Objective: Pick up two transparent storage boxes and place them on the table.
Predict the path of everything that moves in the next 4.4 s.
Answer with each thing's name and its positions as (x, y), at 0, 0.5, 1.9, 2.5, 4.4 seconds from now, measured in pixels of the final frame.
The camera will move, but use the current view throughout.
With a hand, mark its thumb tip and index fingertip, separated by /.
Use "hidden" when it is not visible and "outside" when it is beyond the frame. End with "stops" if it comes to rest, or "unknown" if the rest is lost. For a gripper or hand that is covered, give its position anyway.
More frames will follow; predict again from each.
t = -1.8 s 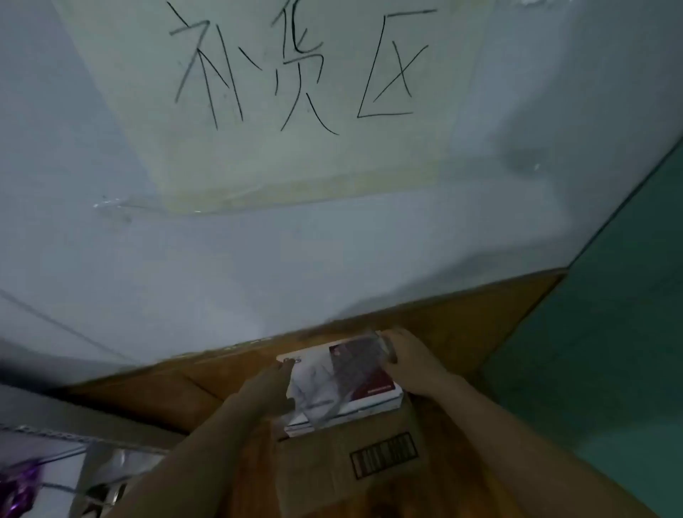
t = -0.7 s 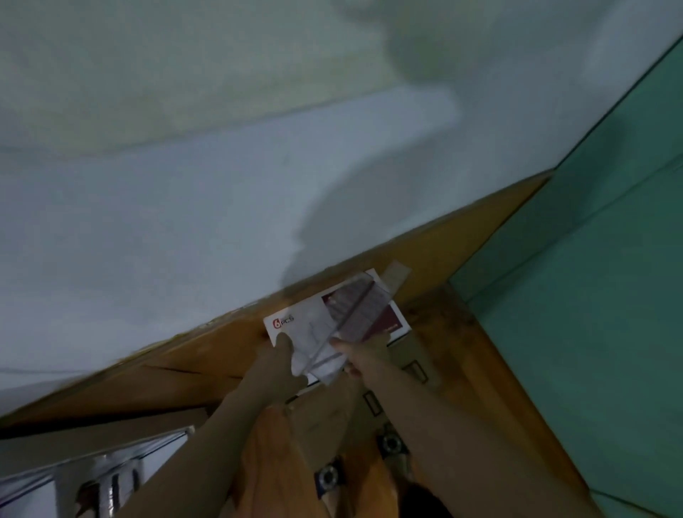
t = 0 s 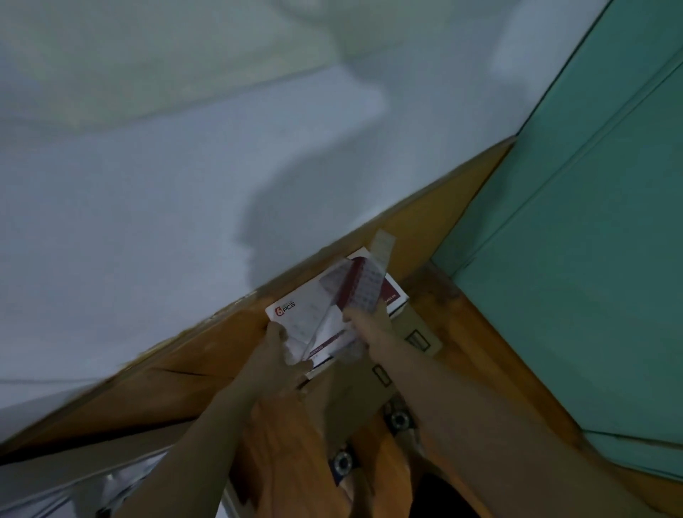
transparent storage box: (318, 310) (348, 317) outside outside hidden
transparent storage box: (366, 290) (434, 293) outside outside hidden
left hand: (313, 364)/(291, 332) (341, 338)/(322, 320) outside outside unknown
right hand: (341, 317)/(354, 305) (412, 333)/(428, 283) outside outside unknown

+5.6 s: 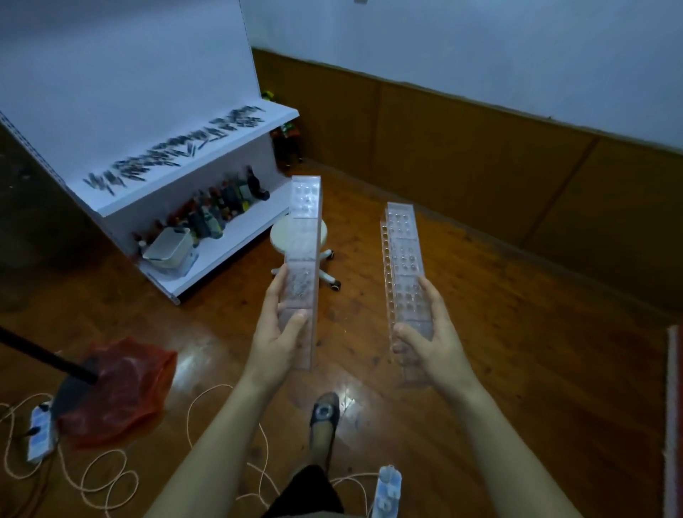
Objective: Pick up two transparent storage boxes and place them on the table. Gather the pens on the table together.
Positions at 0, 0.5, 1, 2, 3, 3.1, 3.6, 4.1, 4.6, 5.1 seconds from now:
transparent storage box: (302, 269) (328, 174) (332, 132) (296, 74) (254, 63) (256, 67) (261, 95) (266, 107) stops
transparent storage box: (407, 290) (402, 186) (395, 140) (344, 66) (280, 51) (279, 56) (276, 92) (276, 100) stops
left hand: (303, 308)/(285, 264) (335, 188)/(322, 159) (340, 137)/(331, 115) (308, 73)/(296, 61) (272, 61)/(254, 50) (272, 66)/(255, 54) (274, 89)/(267, 93) (276, 99)/(268, 104) (273, 100)/(261, 107) (231, 93)/(218, 95)
right hand: (395, 324)/(420, 273) (394, 204)/(410, 168) (390, 149)/(401, 124) (350, 65)/(346, 53) (284, 53)/(280, 44) (283, 58)/(280, 48) (278, 94)/(279, 90) (279, 102)/(279, 99) (278, 105)/(277, 102) (274, 85)/(270, 77)

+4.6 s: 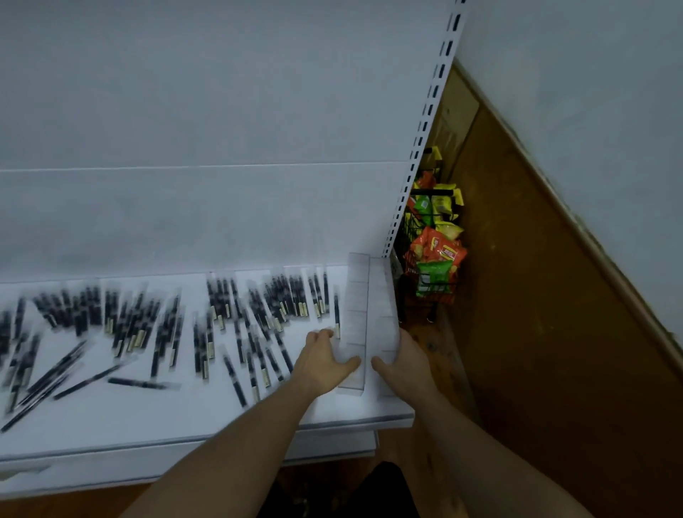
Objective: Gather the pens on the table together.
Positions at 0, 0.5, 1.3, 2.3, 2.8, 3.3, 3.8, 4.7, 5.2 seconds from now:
bunch of black pens: (165, 329) (165, 329) (165, 329) (165, 329) (165, 329) (113, 349) (21, 344) outside outside
left hand: (361, 353)/(330, 328) (184, 342)/(164, 310) outside (9, 371)/outside outside (106, 356)/(107, 319) outside outside outside
right hand: (372, 360)/(389, 333) (380, 345)/(398, 296) (73, 318)/(80, 258) (134, 368)/(147, 337) (148, 422)/(167, 383) (185, 367)/(204, 337) (39, 320)/(58, 293) outside outside

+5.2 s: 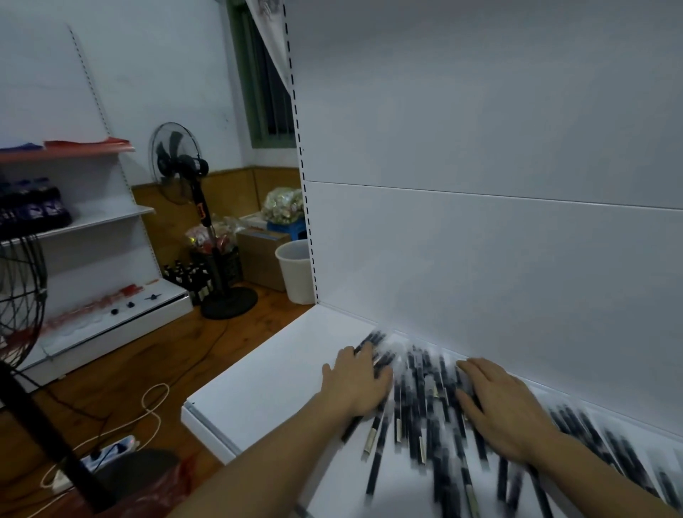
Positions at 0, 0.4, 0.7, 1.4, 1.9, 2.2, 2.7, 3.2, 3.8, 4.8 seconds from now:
bunch of black pens: (443, 411) (436, 403) (428, 402) (472, 417) (617, 491) (619, 498) (608, 493) (603, 495) (580, 459) hidden
left hand: (388, 364)/(368, 342) (347, 370)/(327, 348) (346, 402)/(331, 393) (427, 409)/(392, 368) outside outside outside outside outside unknown
right hand: (458, 384)/(458, 357) (441, 387)/(441, 359) (408, 384)/(404, 356) (492, 407)/(492, 374) outside outside outside outside outside unknown

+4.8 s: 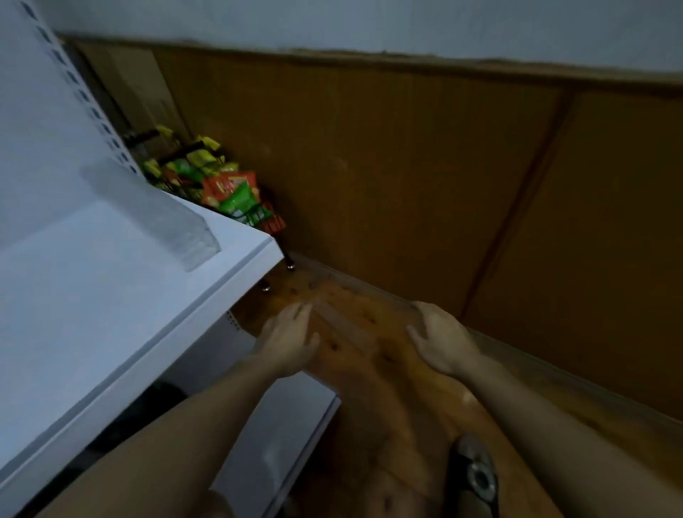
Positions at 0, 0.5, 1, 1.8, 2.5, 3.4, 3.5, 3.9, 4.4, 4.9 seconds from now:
transparent storage box: (344, 326) (343, 316) (343, 311) (277, 169) (86, 253) outside (28, 289) stops

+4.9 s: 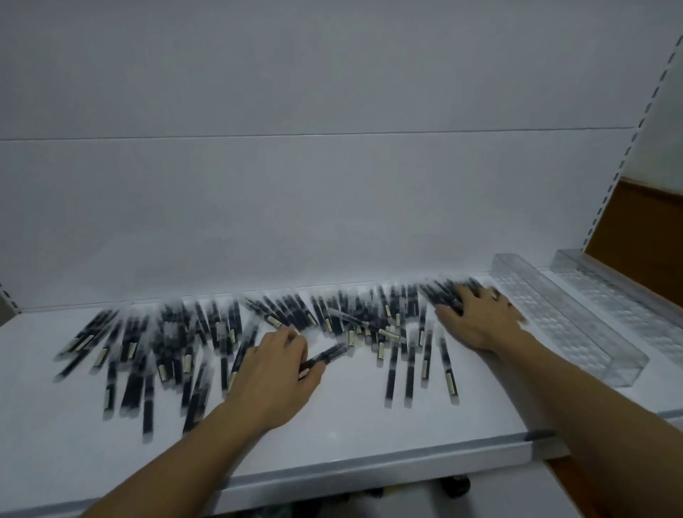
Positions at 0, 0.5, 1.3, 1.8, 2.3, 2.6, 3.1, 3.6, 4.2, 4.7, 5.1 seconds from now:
bunch of black pens: (288, 336) (269, 342) (275, 339) (274, 340) (273, 340) (273, 339) (275, 341) (273, 338) (298, 328) (290, 318) (288, 318)
left hand: (323, 359)/(301, 366) (307, 342)/(305, 328) (201, 317)/(183, 301) (178, 329)/(146, 317) (152, 313)/(101, 317) (176, 333)/(121, 324) (143, 362)/(133, 321) (176, 310)/(159, 300) (280, 309)/(289, 267) (225, 323)/(207, 286) (213, 414)/(152, 358)
right hand: (439, 305)/(459, 286) (389, 302)/(401, 287) (356, 297)/(371, 304) (328, 318)/(343, 321) (312, 319)/(331, 305) (309, 318)/(328, 304) (310, 318)/(329, 299) (310, 317)/(330, 297) (317, 314)/(335, 297) (312, 317)/(336, 287) (319, 364)/(365, 312)

